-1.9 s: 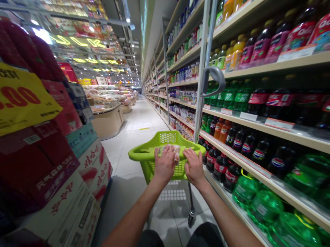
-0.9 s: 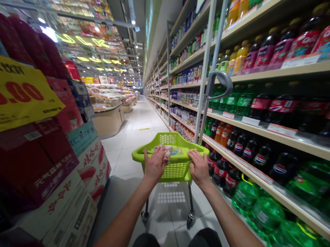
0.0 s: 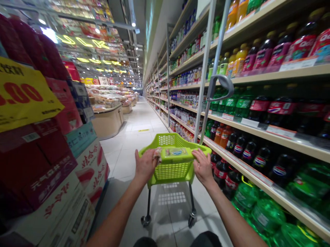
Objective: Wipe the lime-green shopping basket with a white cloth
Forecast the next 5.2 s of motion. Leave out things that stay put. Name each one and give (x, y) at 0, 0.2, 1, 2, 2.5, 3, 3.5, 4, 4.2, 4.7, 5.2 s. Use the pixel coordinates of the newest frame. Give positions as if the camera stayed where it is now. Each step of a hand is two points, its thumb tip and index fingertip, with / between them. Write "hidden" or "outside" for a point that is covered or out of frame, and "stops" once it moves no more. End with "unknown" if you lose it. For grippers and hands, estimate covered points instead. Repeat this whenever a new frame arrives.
lime-green shopping basket cart: (172, 161) (172, 162) (169, 163) (172, 175) (171, 176) (170, 177) (172, 174) (174, 170) (175, 170) (170, 173) (172, 174)
white cloth: (157, 154) (154, 155) (183, 166) (164, 173) (143, 175) (137, 176) (151, 175) (158, 172) (154, 172) (182, 169) (211, 165)
left hand: (159, 156)/(161, 153) (152, 155)/(153, 156) (178, 170)/(181, 161) (165, 176)/(167, 169) (146, 179)/(148, 172) (136, 178)/(137, 172) (147, 177)/(148, 171) (156, 177)/(157, 170) (155, 174)/(154, 167) (180, 172)/(180, 163) (207, 171)/(208, 164)
right hand: (196, 160)/(191, 154) (195, 158)/(191, 153) (196, 165)/(190, 161) (197, 176)/(194, 166) (192, 181)/(189, 169) (194, 181)/(190, 170) (201, 176)/(196, 166) (211, 168)/(207, 159) (213, 166)/(209, 157) (219, 166)/(214, 156) (225, 167)/(223, 152)

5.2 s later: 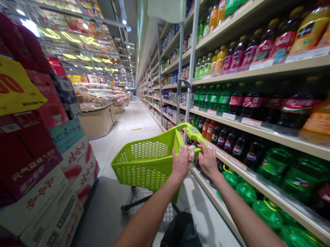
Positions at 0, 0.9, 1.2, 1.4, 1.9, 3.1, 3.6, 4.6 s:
white cloth: (190, 152) (191, 168) (187, 168) (185, 179) (182, 179) (179, 184) (175, 165) (144, 173)
left hand: (186, 158)/(187, 152) (187, 181)/(190, 178) (184, 181)/(186, 180) (185, 186)/(188, 184) (183, 186)/(187, 183) (176, 176)/(185, 174) (143, 177)/(146, 163) (123, 179)/(131, 166)
right hand: (200, 152)/(199, 140) (206, 156)/(202, 145) (206, 156)/(201, 146) (206, 156)/(201, 146) (205, 157)/(201, 146) (179, 188)/(181, 173) (176, 176)/(168, 174) (142, 185)/(137, 184)

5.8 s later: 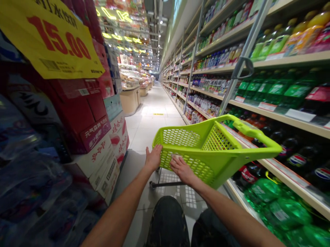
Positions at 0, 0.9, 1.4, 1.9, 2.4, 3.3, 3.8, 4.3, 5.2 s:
white cloth: (175, 158) (199, 152) (217, 147) (236, 149) (233, 166) (241, 146) (231, 145) (211, 148) (196, 148)
left hand: (157, 155)/(164, 145) (180, 158)/(186, 148) (188, 161)/(195, 150) (195, 161)/(203, 149) (198, 162)/(207, 150) (199, 163)/(206, 149) (200, 164)/(206, 149) (189, 163)/(192, 148) (180, 162)/(183, 147)
right hand: (173, 167)/(169, 165) (195, 165)/(189, 161) (213, 164)/(206, 159) (233, 164)/(223, 158) (242, 174)/(230, 168) (244, 153)/(233, 146) (238, 150)/(230, 142) (219, 150)/(212, 146) (201, 152)/(195, 148)

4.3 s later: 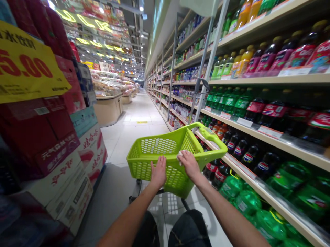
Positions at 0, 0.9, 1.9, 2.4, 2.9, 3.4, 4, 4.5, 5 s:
lime-green shopping basket cart: (169, 159) (171, 158) (174, 157) (176, 159) (177, 161) (177, 162) (176, 161) (175, 160) (174, 159)
white cloth: (180, 156) (168, 158) (152, 153) (154, 155) (155, 161) (151, 162) (136, 156) (141, 156) (161, 155)
left hand: (162, 173)/(165, 158) (154, 173)/(157, 159) (152, 157)/(154, 153) (150, 156)/(152, 153) (157, 160)/(157, 163) (153, 170)/(156, 162) (134, 162)/(139, 155) (138, 163)/(142, 155) (154, 164)/(160, 155)
right hand: (186, 159)/(181, 155) (172, 162)/(167, 158) (181, 161)/(179, 154) (184, 162)/(181, 156) (186, 163)/(182, 159) (185, 163)/(182, 160) (179, 163)/(176, 158) (179, 163)/(176, 158) (185, 158)/(185, 157)

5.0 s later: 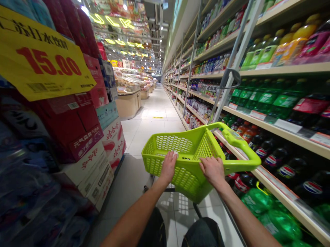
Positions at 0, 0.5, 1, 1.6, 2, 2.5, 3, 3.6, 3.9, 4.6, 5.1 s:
lime-green shopping basket cart: (188, 161) (189, 161) (188, 159) (187, 159) (188, 160) (187, 160) (187, 160) (187, 160) (188, 160) (189, 155) (188, 152)
white cloth: (174, 154) (184, 155) (196, 155) (179, 153) (200, 156) (196, 155) (186, 155) (165, 151) (180, 155) (160, 156) (177, 166)
left hand: (167, 162)/(173, 154) (175, 162)/(182, 154) (187, 164)/(194, 155) (178, 162)/(184, 153) (192, 164)/(199, 156) (192, 162)/(198, 155) (184, 160)/(188, 154) (167, 157)/(171, 152) (176, 160)/(181, 155) (156, 162)/(161, 156) (172, 174)/(178, 167)
right hand: (201, 162)/(201, 160) (206, 162)/(204, 157) (212, 160)/(210, 156) (213, 161)/(210, 155) (215, 161)/(212, 155) (217, 161)/(214, 153) (215, 161)/(213, 154) (214, 162)/(212, 155) (199, 163)/(195, 158) (198, 158)/(197, 151) (191, 163)/(191, 155)

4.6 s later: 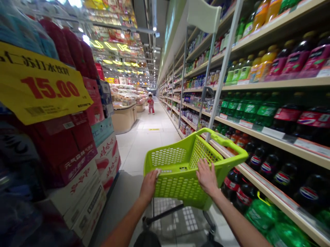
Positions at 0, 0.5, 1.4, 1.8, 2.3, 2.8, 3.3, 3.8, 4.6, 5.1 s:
lime-green shopping basket cart: (187, 169) (185, 166) (182, 163) (183, 162) (182, 162) (182, 162) (183, 164) stops
white cloth: (157, 172) (175, 182) (161, 173) (162, 171) (174, 178) (181, 200) (177, 199) (165, 191) (181, 199) (183, 191)
left hand: (153, 179)/(159, 172) (171, 192)/(176, 183) (162, 180)/(166, 174) (162, 179)/(166, 172) (169, 185)/(175, 177) (175, 208)/(184, 198) (172, 207)/(177, 196) (161, 196)/(165, 194) (162, 202)/(164, 194) (166, 196)/(168, 189)
right hand: (196, 172)/(195, 164) (189, 177)/(189, 169) (185, 184)/(187, 176) (193, 184)/(197, 175) (195, 184)/(198, 174) (197, 183)/(200, 173) (198, 189)/(201, 178) (168, 199)/(161, 193) (182, 213)/(176, 211) (185, 208)/(180, 204)

